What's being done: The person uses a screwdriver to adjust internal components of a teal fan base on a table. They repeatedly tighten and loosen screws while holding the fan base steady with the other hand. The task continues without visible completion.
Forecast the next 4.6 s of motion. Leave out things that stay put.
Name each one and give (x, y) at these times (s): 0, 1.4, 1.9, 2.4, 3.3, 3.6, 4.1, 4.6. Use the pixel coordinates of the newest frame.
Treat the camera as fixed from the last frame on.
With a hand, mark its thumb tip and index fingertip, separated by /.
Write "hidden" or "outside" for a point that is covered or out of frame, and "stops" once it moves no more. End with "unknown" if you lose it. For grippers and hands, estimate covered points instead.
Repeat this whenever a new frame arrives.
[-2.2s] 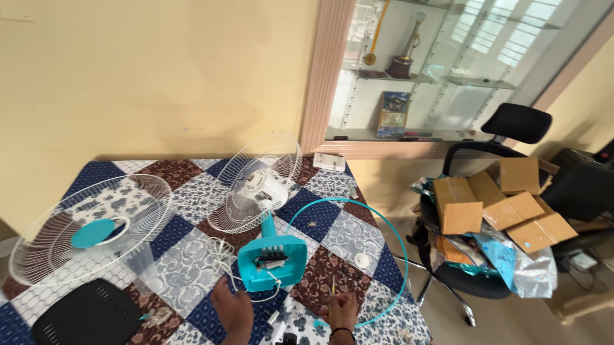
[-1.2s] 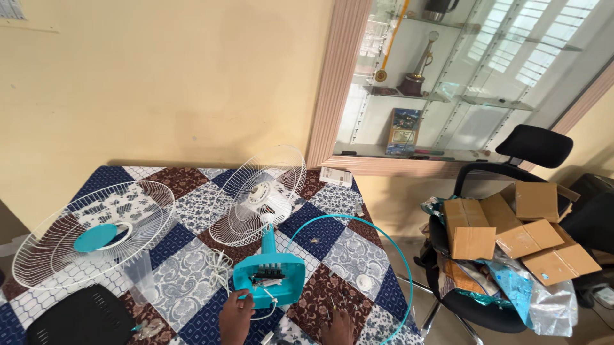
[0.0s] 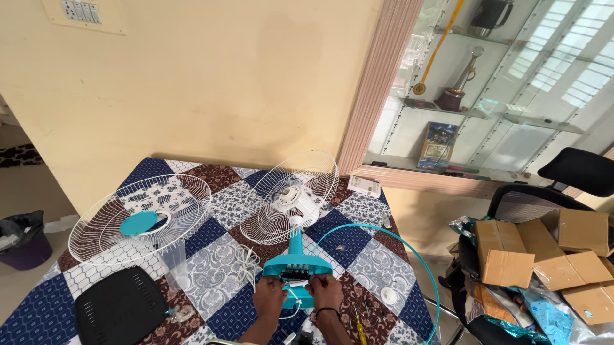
black fan switch assembly: (296, 274) (292, 289) (287, 306) (296, 312) (292, 306) stops
left hand: (278, 278)/(281, 282) (280, 295)/(282, 296) (280, 297)/(283, 300) (302, 309)/(303, 311) (387, 321)/(386, 313) (366, 309)/(365, 304) (342, 319)/(345, 311) (340, 319)/(341, 312)
right hand: (313, 277)/(312, 278) (308, 298)/(312, 292) (297, 312)/(301, 306) (318, 315)/(319, 307) (388, 324)/(388, 322) (397, 326)/(398, 323) (384, 327)/(385, 325) (387, 328)/(383, 324)

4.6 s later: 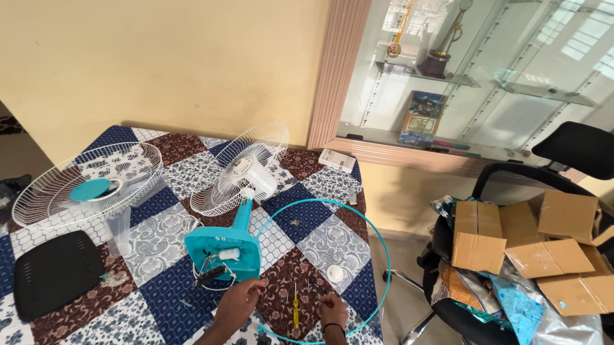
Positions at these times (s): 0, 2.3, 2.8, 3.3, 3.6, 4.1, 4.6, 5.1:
yellow screwdriver: (296, 309) (296, 309) (296, 309) (302, 309) (303, 305) (293, 293) (265, 282) (252, 287)
right hand: (323, 303)/(320, 300) (251, 275)/(249, 273) (263, 288)/(259, 285) (304, 318)/(314, 306) (301, 317)/(312, 300) (295, 297)/(297, 292) (262, 288)/(268, 280) (252, 285)/(245, 288)

